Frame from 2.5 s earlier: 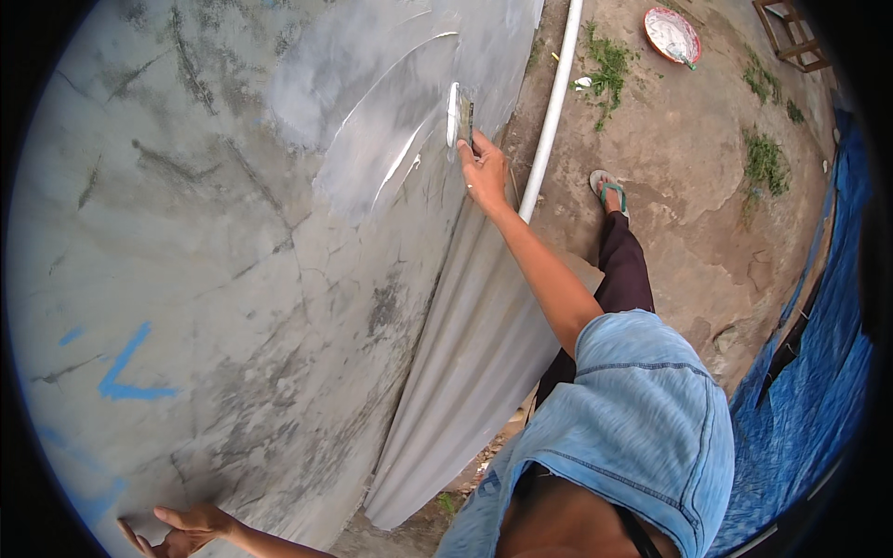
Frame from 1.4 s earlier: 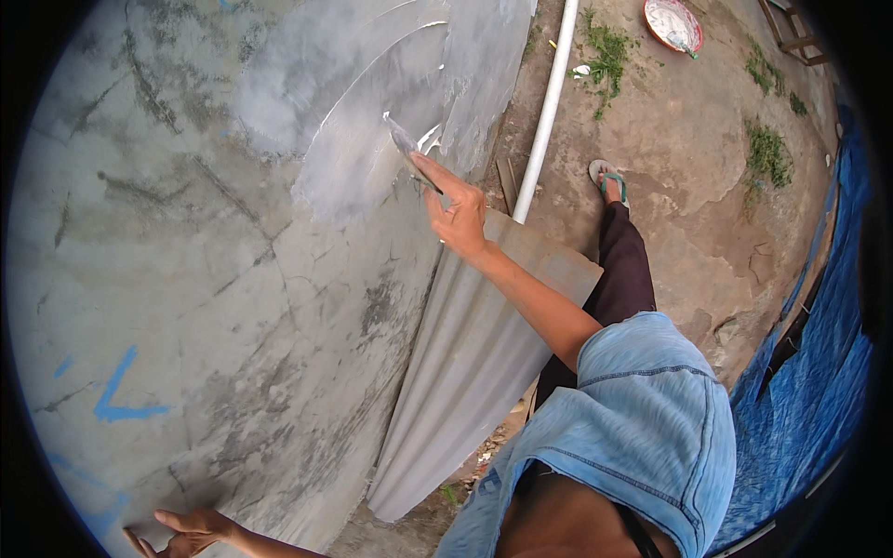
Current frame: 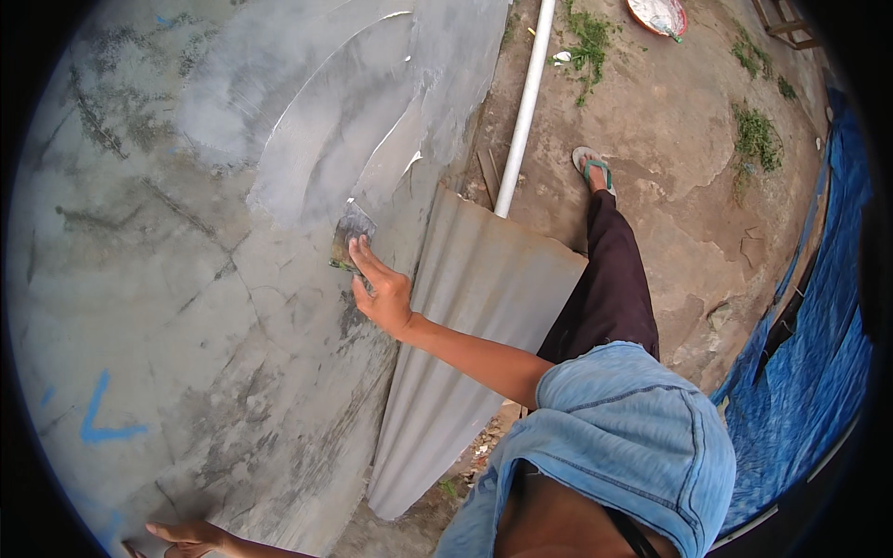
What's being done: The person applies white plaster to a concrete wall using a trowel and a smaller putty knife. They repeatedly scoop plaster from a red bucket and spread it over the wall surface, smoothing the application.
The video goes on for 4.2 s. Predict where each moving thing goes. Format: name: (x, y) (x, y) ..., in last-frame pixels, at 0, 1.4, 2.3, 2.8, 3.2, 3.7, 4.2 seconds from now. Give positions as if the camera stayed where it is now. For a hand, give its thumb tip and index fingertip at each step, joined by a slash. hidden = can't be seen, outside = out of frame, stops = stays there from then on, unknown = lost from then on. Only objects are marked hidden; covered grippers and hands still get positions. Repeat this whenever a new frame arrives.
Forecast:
wide metal plastering scraper: (353, 240) (460, 124) (443, 188) (459, 136) (406, 199) (469, 125) (412, 196)
right hand: (357, 280)/(353, 239) (458, 143)/(464, 127) (448, 206)/(443, 195) (459, 152)/(458, 146) (406, 211)/(408, 179) (470, 138)/(469, 133) (417, 220)/(411, 195)

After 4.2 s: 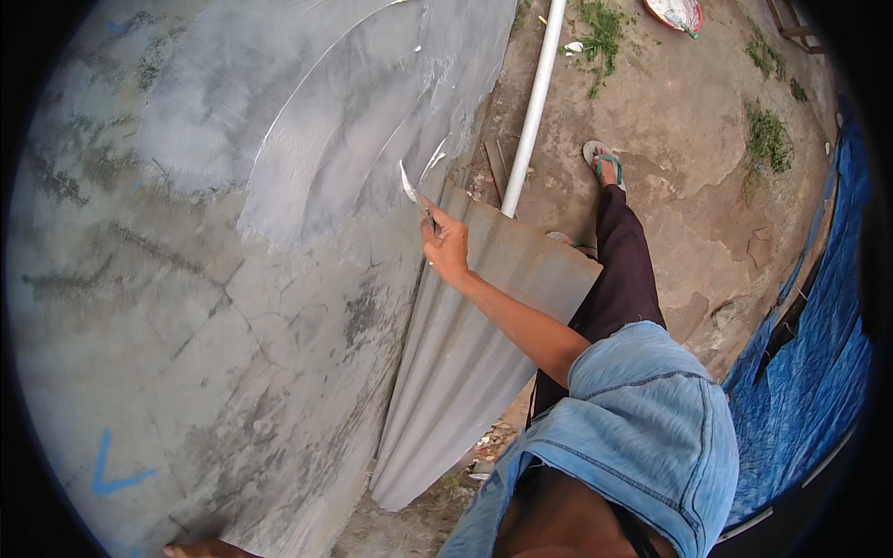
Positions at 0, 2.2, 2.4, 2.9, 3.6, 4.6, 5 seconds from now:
wide metal plastering scraper: (419, 197) (374, 312) (473, 177) (444, 151) (442, 201) (445, 233) (428, 223)
right hand: (424, 222)/(417, 196) (386, 325)/(373, 289) (465, 209)/(468, 190) (441, 175)/(439, 156) (441, 217)/(447, 200) (442, 258)/(438, 246) (431, 227)/(426, 222)

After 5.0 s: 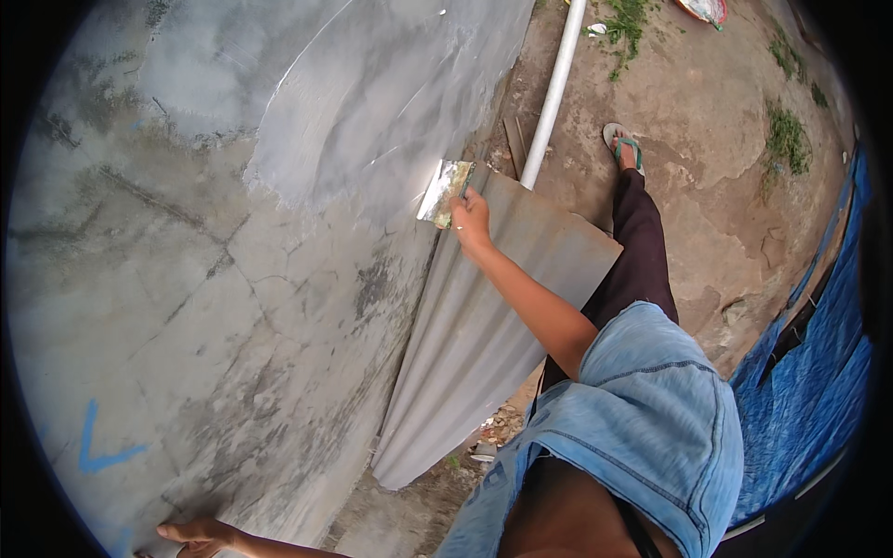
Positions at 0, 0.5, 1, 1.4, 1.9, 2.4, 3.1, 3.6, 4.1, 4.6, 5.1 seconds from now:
wide metal plastering scraper: (445, 194) (434, 240) (400, 240) (450, 246) (424, 221) (456, 210) (341, 252) (469, 139) (314, 275) (438, 202) (287, 305)
left hand: (154, 525)/(143, 555) (156, 524)/(144, 554) (156, 523)/(140, 549) (156, 521)/(141, 555) (161, 528)/(145, 543) (154, 516)/(145, 548) (144, 508)/(143, 544) (141, 504)/(143, 541) (144, 506)/(147, 543) (144, 509)/(154, 552) (152, 511)/(156, 549)
right hand: (448, 199)/(443, 194) (437, 264)/(441, 249) (389, 255)/(398, 232) (444, 267)/(453, 243) (422, 240)/(425, 210) (456, 230)/(460, 209) (350, 285)/(343, 235) (469, 149)/(473, 133) (343, 296)/(324, 252) (438, 216)/(440, 201) (289, 341)/(280, 310)

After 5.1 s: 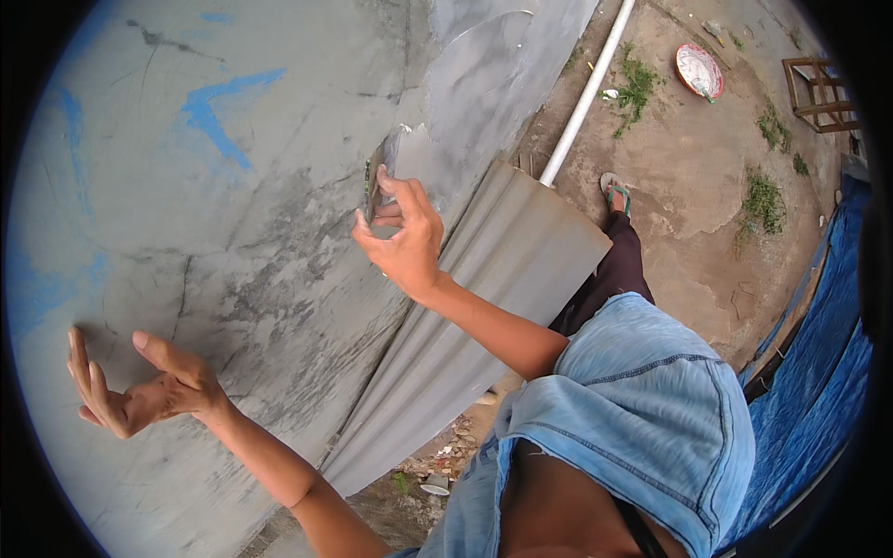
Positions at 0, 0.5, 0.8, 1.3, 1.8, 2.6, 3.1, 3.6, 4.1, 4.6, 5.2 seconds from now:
wide metal plastering scraper: (377, 181) (470, 209) (434, 183) (460, 171) (408, 106) (480, 35) (446, 106) (543, 28) outside (519, 27) (454, 41)
left hand: (121, 325)/(97, 366) (128, 337)/(99, 381) (132, 328)/(96, 366) (130, 327)/(100, 363) (128, 327)/(99, 369) (135, 336)/(110, 380) (133, 346)/(109, 387) (125, 360)/(107, 395) stops
right hand: (358, 220)/(373, 181) (467, 226)/(473, 202) (426, 196)/(452, 165) (459, 191)/(467, 155) (409, 92)/(435, 67) (461, 84)/(477, 44) (476, 137)/(472, 90) (546, 30)/(544, 26) (467, 30)/outside (521, 40)/(521, 26) (474, 68)/(475, 29)

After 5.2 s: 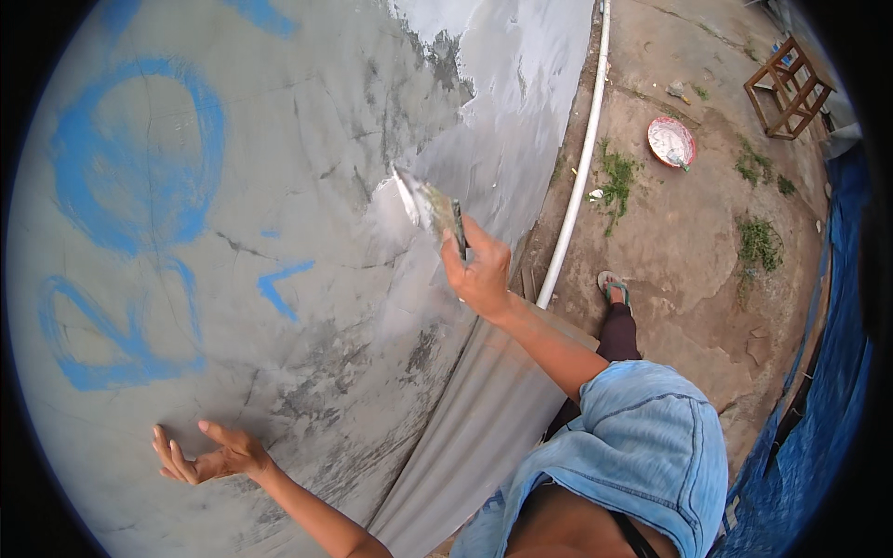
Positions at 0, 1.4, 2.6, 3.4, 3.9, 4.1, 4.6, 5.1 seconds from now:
wide metal plastering scraper: (433, 212) (406, 114) (517, 87) (464, 46) (520, 51) (496, 64) (377, 107) (425, 131)
left hand: (192, 417)/(175, 437) (196, 416)/(178, 433) (195, 414)/(174, 424) stops
right hand: (449, 231)/(446, 201) (443, 125)/(443, 94) (520, 91)/(525, 88) (471, 73)/(475, 37) (517, 73)/(525, 61) (495, 74)/(505, 57) (423, 125)/(417, 79) (433, 150)/(435, 110)

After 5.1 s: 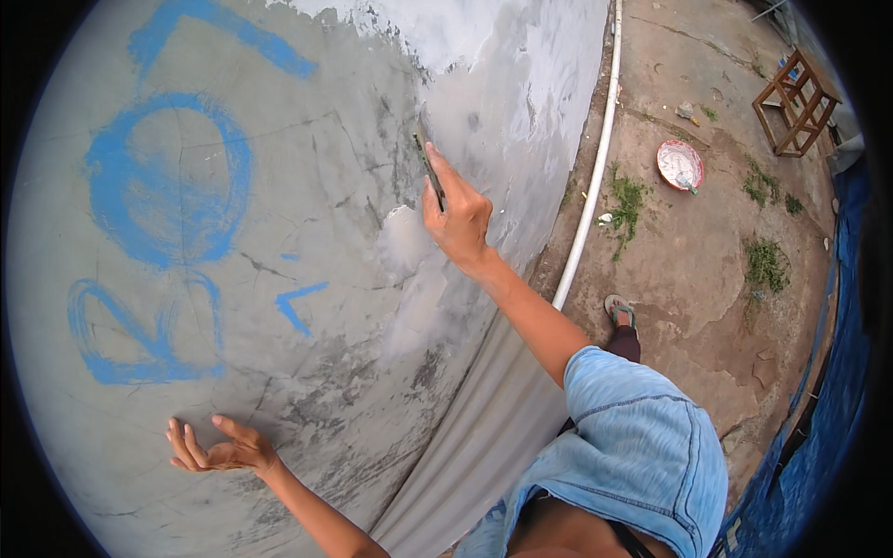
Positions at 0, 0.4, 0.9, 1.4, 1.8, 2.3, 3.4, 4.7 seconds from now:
wide metal plastering scraper: (428, 165) (528, 89) (404, 206) (484, 129) (532, 130) (408, 286) (479, 267) (381, 316)
right hand: (436, 182)/(438, 145) (527, 110)/(534, 92) (445, 207)/(432, 182) (484, 152)/(486, 122) (525, 159)/(528, 135) (439, 297)/(419, 279) (470, 300)/(477, 273) (409, 326)/(392, 308)

